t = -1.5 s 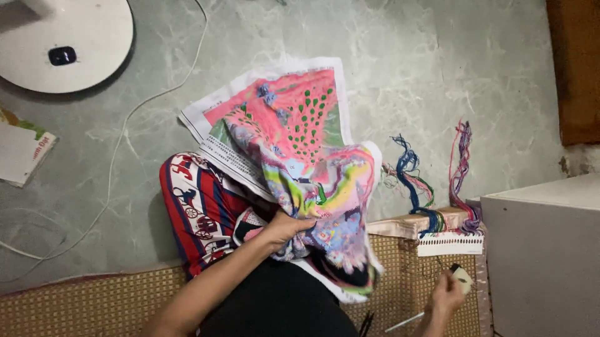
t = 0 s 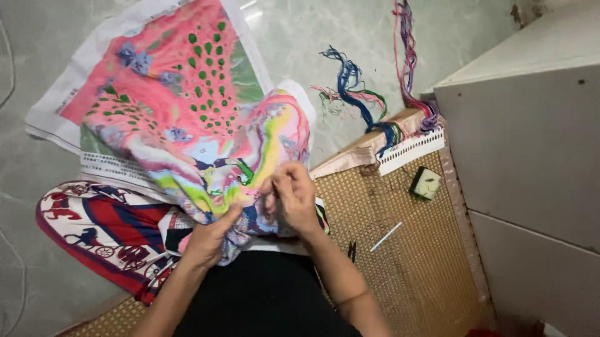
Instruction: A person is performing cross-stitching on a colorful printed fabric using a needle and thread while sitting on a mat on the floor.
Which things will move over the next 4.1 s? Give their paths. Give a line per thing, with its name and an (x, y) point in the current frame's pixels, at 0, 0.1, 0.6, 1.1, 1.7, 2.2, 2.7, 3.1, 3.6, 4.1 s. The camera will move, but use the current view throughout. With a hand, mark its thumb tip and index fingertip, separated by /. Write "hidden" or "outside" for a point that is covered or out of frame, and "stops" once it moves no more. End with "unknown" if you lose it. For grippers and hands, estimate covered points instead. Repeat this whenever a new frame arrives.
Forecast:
colorful printed cross-stitch fabric: (202, 145) (205, 145) (224, 155) (220, 156) (214, 160) (216, 160) (216, 161) (216, 162) (218, 161) (221, 161)
needle with dark thread: (265, 189) (271, 185) (399, 146) (419, 142) (265, 209) (258, 215) stops
left hand: (246, 211)/(236, 197) (242, 206)/(234, 197) (249, 204)/(248, 196) (254, 212)/(257, 198) (251, 223)/(254, 208) (253, 222)/(256, 210) (253, 223)/(255, 209) (254, 223)/(255, 208) (253, 223)/(257, 212) (259, 228)/(255, 207)
right hand: (275, 176)/(274, 179) (288, 162)/(286, 166) (445, 131)/(441, 127) (456, 143)/(464, 134) (278, 218)/(268, 207) (268, 223)/(260, 213) (267, 224)/(259, 215) (265, 223)/(260, 215) (262, 221)/(259, 217) (261, 219)/(260, 220)

